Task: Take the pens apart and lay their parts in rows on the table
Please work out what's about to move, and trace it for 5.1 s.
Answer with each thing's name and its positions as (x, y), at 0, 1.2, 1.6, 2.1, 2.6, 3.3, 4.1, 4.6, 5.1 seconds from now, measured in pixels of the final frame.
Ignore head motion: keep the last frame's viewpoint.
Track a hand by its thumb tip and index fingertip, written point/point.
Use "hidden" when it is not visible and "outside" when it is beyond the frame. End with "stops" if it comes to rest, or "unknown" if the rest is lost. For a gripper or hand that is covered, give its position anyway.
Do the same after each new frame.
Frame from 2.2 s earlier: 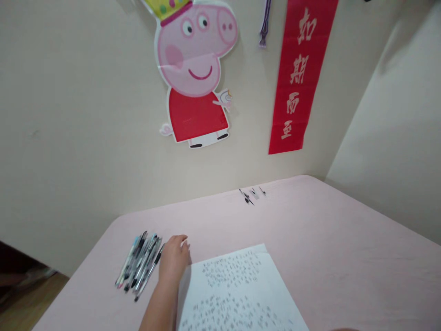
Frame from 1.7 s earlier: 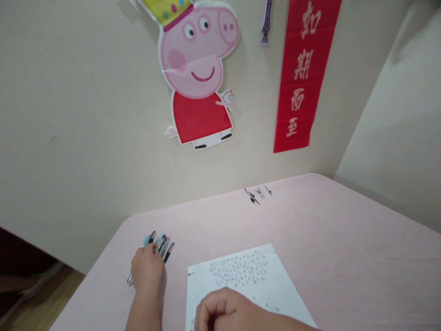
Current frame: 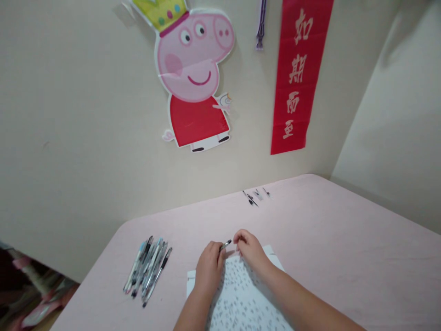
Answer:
right hand: (239, 245)/(234, 243) (232, 242)/(231, 249) (235, 237)/(234, 242) (240, 239)/(236, 233) (234, 242)/(229, 240) (232, 249)/(229, 253) (231, 248)/(231, 252) (230, 250)/(228, 244) (232, 249)/(230, 246)

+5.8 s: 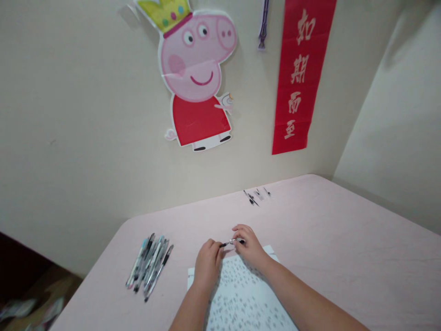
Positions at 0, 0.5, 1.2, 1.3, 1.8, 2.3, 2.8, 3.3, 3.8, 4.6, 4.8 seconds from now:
clear pen with black grip: (224, 245) (223, 243) (222, 246) (218, 245) (207, 244) (218, 246) (228, 250) (227, 249) (227, 249) (225, 244) (225, 242)
left hand: (222, 248)/(225, 248) (220, 248)/(223, 246) (217, 249)/(221, 244) (212, 248)/(217, 243) (201, 247)/(207, 242) (210, 250)/(220, 241) (223, 253)/(229, 239) (223, 248)/(223, 239) (221, 246)/(222, 239) (217, 244)/(219, 239) (216, 244)/(220, 239)
right hand: (236, 242)/(234, 242) (237, 248)/(232, 246) (233, 245)/(230, 246) (235, 242)/(232, 243) (244, 232)/(242, 233) (245, 234)/(241, 231) (228, 255)/(225, 255) (238, 249)/(232, 247) (235, 251)/(230, 239) (232, 247)/(224, 239) (232, 245)/(224, 239)

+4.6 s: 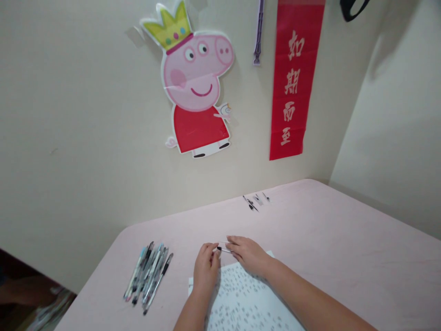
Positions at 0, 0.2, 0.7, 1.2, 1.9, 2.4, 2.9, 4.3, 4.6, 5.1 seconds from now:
clear pen with black grip: (226, 250) (226, 249) (250, 229) (280, 214) (278, 208) (279, 208) (286, 214) stops
right hand: (233, 253)/(225, 245) (232, 252)/(224, 246) (259, 234)/(249, 227) (288, 220)/(279, 213) (285, 215)/(279, 207) (282, 214)/(278, 207) (230, 256)/(228, 259) (230, 263)/(223, 267) stops

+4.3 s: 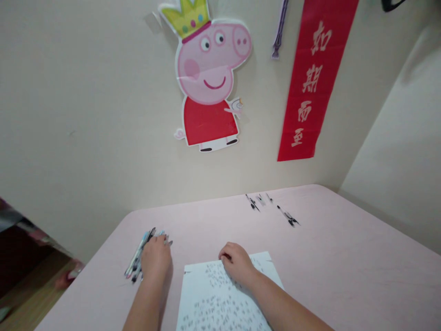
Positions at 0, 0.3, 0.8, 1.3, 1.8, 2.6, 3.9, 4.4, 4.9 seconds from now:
clear grey pen: hidden hidden (153, 240) (201, 235) (222, 245) stops
right hand: (226, 258)/(219, 260) (226, 257)/(220, 260) (227, 257)/(219, 260) (228, 248)/(223, 245) (227, 240)/(228, 241) (232, 235)/(234, 238) (231, 235)/(230, 235) (230, 236)/(231, 239) (230, 237)/(228, 235)

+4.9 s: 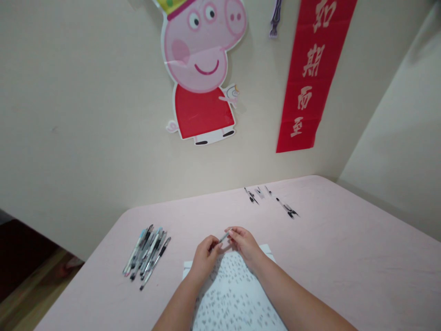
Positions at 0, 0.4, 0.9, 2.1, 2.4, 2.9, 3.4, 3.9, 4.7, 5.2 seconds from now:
clear grey pen: (223, 239) (221, 241) (221, 239) (223, 237) (221, 238) (223, 236) (220, 237) (217, 239) (211, 240) (211, 240)
small clear pen tip: hidden hidden hidden hidden hidden hidden hidden (242, 221) (239, 226) (234, 232)
left hand: (221, 244)/(221, 248) (222, 246)/(220, 246) (220, 245)/(220, 242) (218, 242)/(221, 247) (219, 244)/(219, 245) (217, 242)/(220, 248) (217, 241)/(219, 247) (216, 242)/(218, 245) (213, 240)/(215, 241) (212, 241)/(215, 240)
right hand: (228, 232)/(226, 230) (228, 231)/(226, 230) (229, 230)/(227, 229) (231, 229)/(229, 228) (231, 229)/(228, 228) (231, 228)/(229, 227) (236, 223)/(235, 223) (244, 217)/(243, 218) (240, 220)/(240, 222) (241, 223)/(240, 223)

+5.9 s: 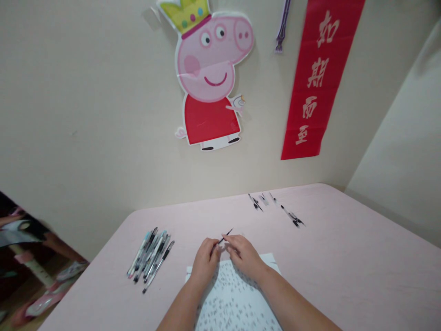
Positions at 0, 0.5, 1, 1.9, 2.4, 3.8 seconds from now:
thin black ink refill: (226, 235) (241, 225) (249, 224) (244, 230) (244, 230) (237, 235)
left hand: (218, 246)/(221, 245) (217, 246)/(221, 244) (218, 246)/(222, 239) (219, 250)/(221, 249) (217, 246)/(219, 244) (225, 256)/(229, 253)
right hand: (230, 249)/(221, 235) (243, 233)/(238, 225) (251, 232)/(247, 226) (252, 239)/(242, 234) (251, 239)/(242, 234) (241, 240)/(235, 237)

